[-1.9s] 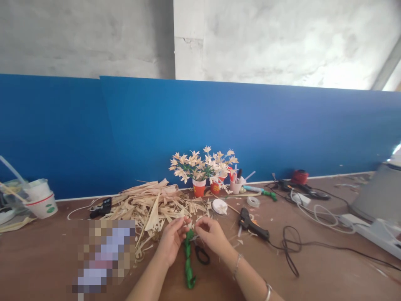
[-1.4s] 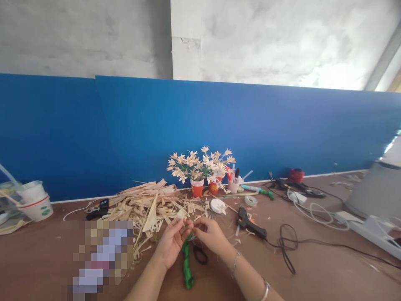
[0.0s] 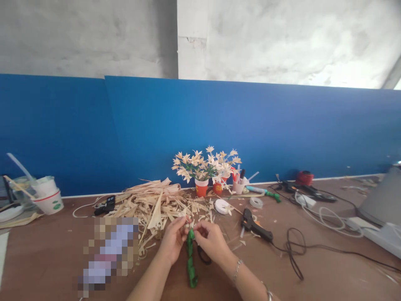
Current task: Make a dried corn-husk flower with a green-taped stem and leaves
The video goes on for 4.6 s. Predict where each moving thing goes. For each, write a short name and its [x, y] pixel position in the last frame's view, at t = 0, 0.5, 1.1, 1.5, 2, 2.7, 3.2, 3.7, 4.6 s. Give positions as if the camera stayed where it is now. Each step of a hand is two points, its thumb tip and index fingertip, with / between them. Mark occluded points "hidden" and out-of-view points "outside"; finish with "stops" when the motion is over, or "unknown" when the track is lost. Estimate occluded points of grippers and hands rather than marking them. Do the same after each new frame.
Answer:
left hand: [187, 218]/[188, 218] [189, 219]/[190, 219] [191, 220]/[192, 221] stops
right hand: [196, 233]/[194, 235] [197, 232]/[194, 234] [194, 230]/[195, 233] [193, 227]/[195, 233] [193, 228]/[195, 233] [191, 228]/[193, 233] [191, 226]/[194, 233] [192, 230]/[193, 233] [195, 223]/[195, 228]

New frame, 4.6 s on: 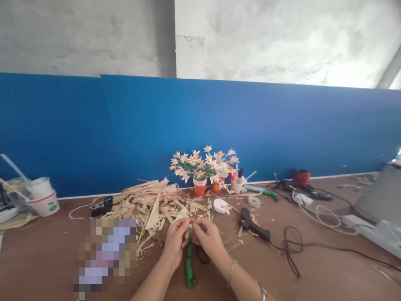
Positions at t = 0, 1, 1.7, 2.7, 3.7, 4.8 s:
small corn-husk flower on wire stem: [191, 222] [184, 221] [195, 231] [187, 222] [189, 226] [190, 222]
black hot glue gun: [251, 224] [251, 224] [251, 224] [248, 222] [249, 217] [206, 230]
left hand: [190, 219]/[192, 222] [182, 217]/[182, 216] [197, 242]/[199, 242] [184, 217]/[183, 216] [190, 222]/[191, 223] [191, 221]/[191, 227]
right hand: [193, 223]/[193, 228] [238, 199]/[236, 194] [225, 196]/[206, 199] [255, 228]/[253, 218] [259, 224]/[253, 216] [208, 235]/[208, 235]

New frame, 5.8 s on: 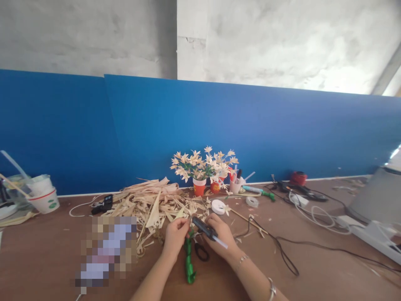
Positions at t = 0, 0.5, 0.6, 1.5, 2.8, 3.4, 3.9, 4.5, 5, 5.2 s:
green ribbon skein: [189, 258] [189, 258] [189, 258] [189, 258] [189, 258] [191, 238] [191, 242] stops
black hot glue gun: [204, 228] [203, 229] [204, 228] [204, 228] [247, 218] [251, 227] stops
left hand: [190, 221]/[191, 226] [190, 221]/[191, 226] [190, 221]/[191, 226] [190, 221]/[191, 226] [184, 216]/[184, 220] [182, 215]/[183, 216] [187, 217]/[187, 218] [189, 219]/[189, 220] stops
right hand: [207, 234]/[207, 234] [206, 234]/[206, 234] [206, 233]/[206, 234] [207, 234]/[206, 233] [233, 230]/[233, 232] [192, 221]/[195, 221] [193, 224]/[193, 216] [197, 217]/[195, 224] [198, 223]/[195, 221] [199, 219]/[196, 222]

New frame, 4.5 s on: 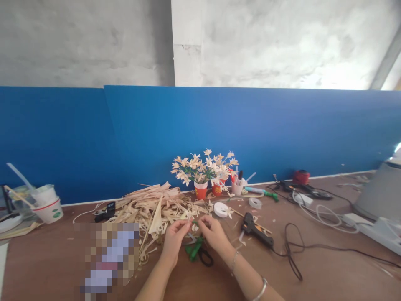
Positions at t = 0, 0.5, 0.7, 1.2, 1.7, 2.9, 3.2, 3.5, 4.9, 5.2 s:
small corn-husk flower on wire stem: [195, 221] [196, 224] [196, 223] [195, 224] [195, 220] [195, 218] [197, 217] [198, 218] [192, 222] [186, 220]
left hand: [191, 223]/[192, 225] [194, 225]/[194, 228] [193, 225]/[194, 226] [194, 225]/[194, 229] [195, 227]/[197, 231] [191, 225]/[193, 229] [194, 226]/[196, 232] [194, 227]/[197, 234] [188, 220]/[189, 218] [183, 217]/[185, 221]

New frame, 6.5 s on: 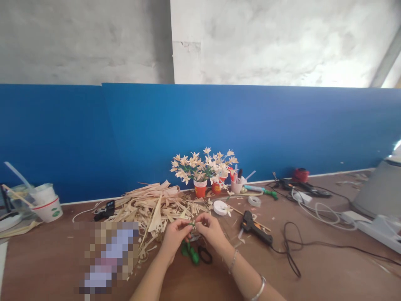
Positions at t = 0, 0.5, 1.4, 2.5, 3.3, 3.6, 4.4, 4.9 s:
small corn-husk flower on wire stem: [195, 225] [199, 230] [194, 226] [196, 227] [199, 236] [196, 228] [198, 238] [198, 239]

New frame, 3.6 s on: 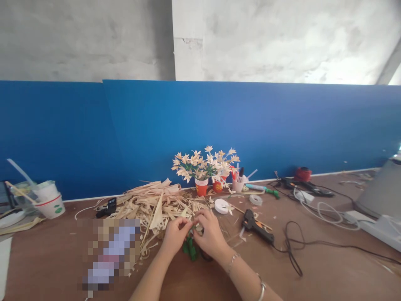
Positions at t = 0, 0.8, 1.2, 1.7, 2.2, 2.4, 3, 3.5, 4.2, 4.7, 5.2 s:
small corn-husk flower on wire stem: [197, 227] [199, 236] [199, 237] [197, 235] [198, 226] [198, 226] [196, 232] [195, 232] [196, 226] stops
left hand: [192, 222]/[191, 228] [192, 227]/[192, 227] [194, 231]/[191, 230] [193, 227]/[191, 230] stops
right hand: [198, 231]/[194, 225] [196, 232]/[197, 233] [196, 235]/[196, 234] [195, 232]/[195, 233] [198, 224]/[194, 224] [198, 224]/[194, 224] [194, 227]/[195, 230] [194, 231]/[193, 229] [198, 227]/[195, 230] [198, 226]/[194, 227] [193, 227]/[194, 232]

